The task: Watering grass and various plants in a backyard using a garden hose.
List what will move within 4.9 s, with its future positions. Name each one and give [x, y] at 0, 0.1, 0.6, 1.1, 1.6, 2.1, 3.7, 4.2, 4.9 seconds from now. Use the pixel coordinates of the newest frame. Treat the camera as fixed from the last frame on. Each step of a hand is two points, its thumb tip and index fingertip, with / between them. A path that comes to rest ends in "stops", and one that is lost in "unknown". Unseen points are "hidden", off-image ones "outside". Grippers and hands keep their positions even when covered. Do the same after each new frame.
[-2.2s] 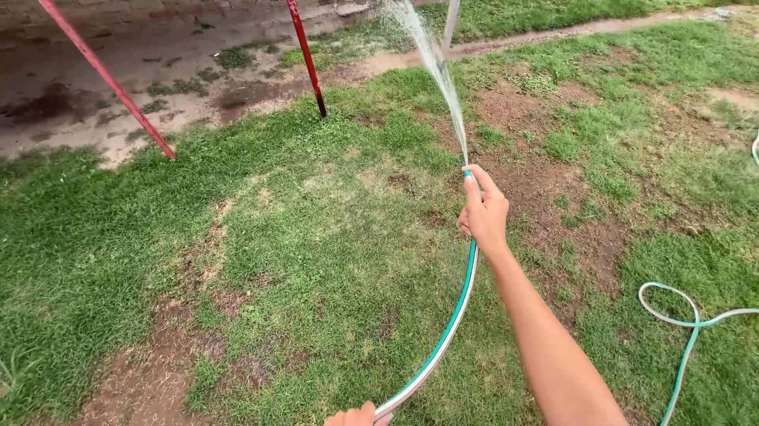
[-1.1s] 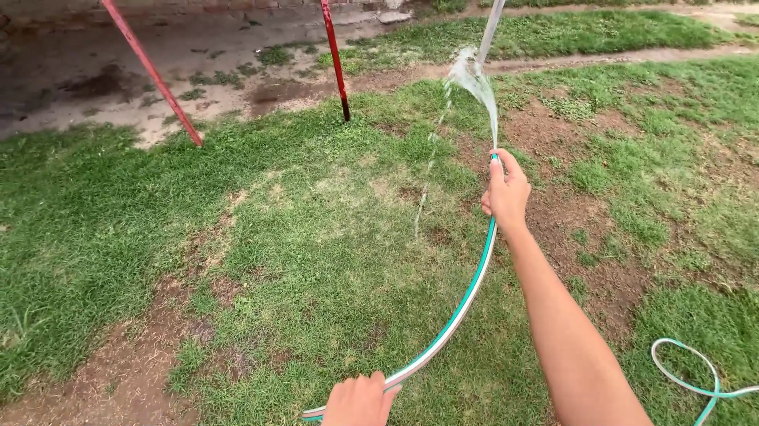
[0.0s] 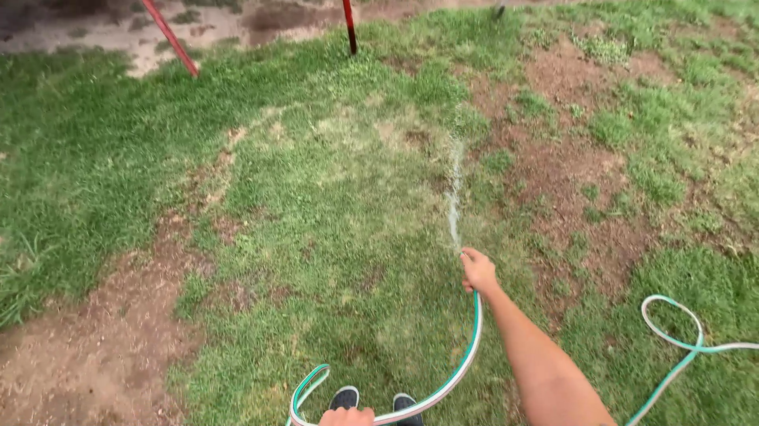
green and white garden hose: [461, 372] [459, 377] [476, 409] [458, 425] outside outside outside outside outside
left hand: [377, 422]/outside outside outside outside outside outside unknown
right hand: [463, 254]/[459, 250] [471, 256]/[465, 248] [470, 283]/[463, 276] [430, 288]/[422, 283] [399, 311]/[396, 307] [392, 310]/[385, 304] [406, 422]/[398, 409] outside outside

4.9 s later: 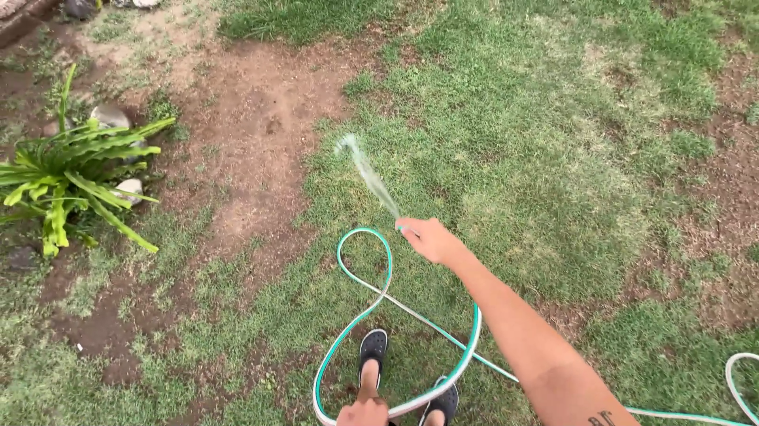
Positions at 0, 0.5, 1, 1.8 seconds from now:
green and white garden hose: [463, 366] [508, 389] [506, 415] outside
left hand: [372, 405]/[374, 418] [381, 405]/[377, 409] [372, 406]/[382, 363] [380, 397]/[378, 390]
right hand: [405, 229]/[397, 230] [479, 253]/[472, 252] [576, 305]/[572, 294] [580, 342]/[570, 336]

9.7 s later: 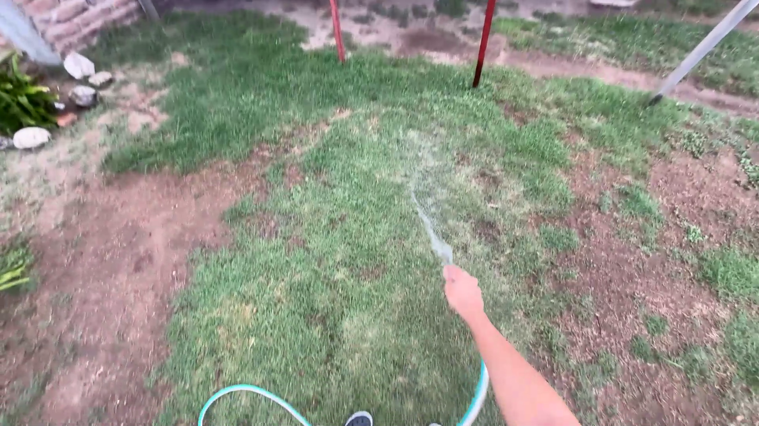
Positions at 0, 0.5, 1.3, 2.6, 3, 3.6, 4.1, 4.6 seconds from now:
green and white garden hose: [478, 400] outside [449, 399] [423, 351] [416, 349] [425, 349] [433, 354] [453, 368]
right hand: [450, 281]/[443, 275] [438, 302]/[431, 300] [416, 279]/[413, 269] [387, 206]/[379, 200] [370, 205]/[362, 197] [375, 220]/[368, 212] [397, 226]/[390, 220] [460, 253]/[462, 244]

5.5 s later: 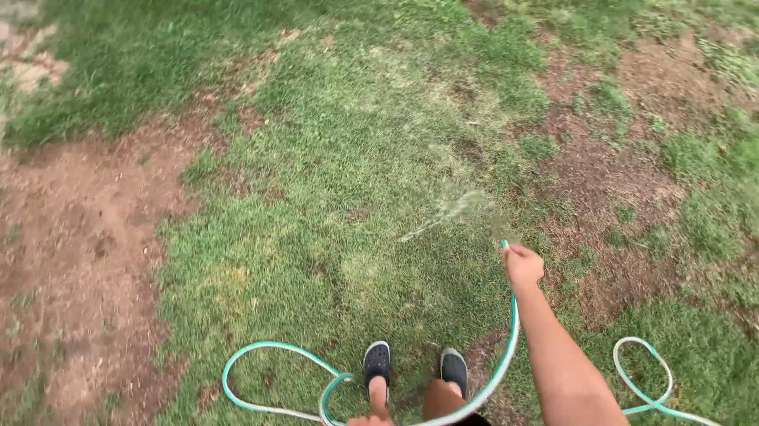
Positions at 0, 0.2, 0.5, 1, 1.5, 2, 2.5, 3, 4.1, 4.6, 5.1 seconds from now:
green and white garden hose: [498, 375] [497, 400] [514, 425] outside outside outside [456, 416] [457, 287] [505, 280] [519, 299] [516, 296]
right hand: [506, 251]/[504, 248] [516, 270]/[519, 266] [542, 293]/[545, 289] [579, 371]/[575, 364] [552, 376]/[543, 369] [461, 310]/[454, 306] [441, 239]/[433, 231] [435, 120]/[427, 118] [485, 145]/[471, 139] [488, 179]/[469, 176] [492, 175]/[475, 170]

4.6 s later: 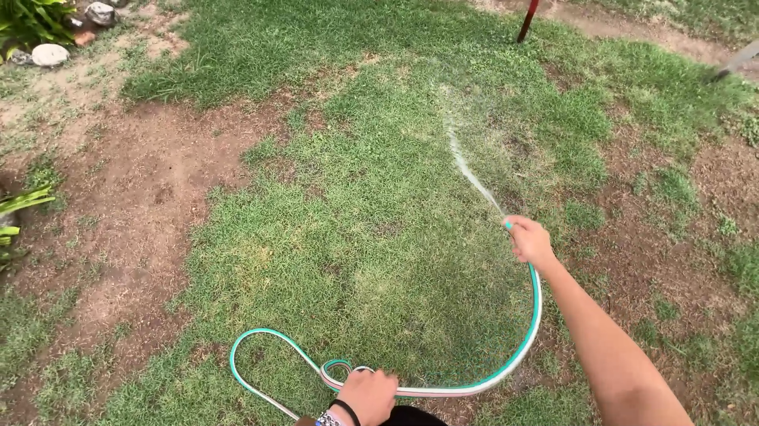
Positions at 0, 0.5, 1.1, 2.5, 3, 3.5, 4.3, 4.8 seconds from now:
green and white garden hose: [518, 355] [515, 350] [517, 376] [605, 288] [556, 314] [436, 271] [451, 247] [461, 261]
left hand: [390, 394]/[384, 392] [390, 398]/[380, 396] [380, 404]/[375, 401] [603, 332]/[583, 285] unknown
right hand: [518, 227]/[500, 220] [522, 224]/[506, 215] [531, 246]/[524, 245] [705, 160]/[691, 158] [621, 216]/[614, 227] [430, 154]/[421, 147] [457, 133]/[454, 125] [449, 151]/[443, 143]

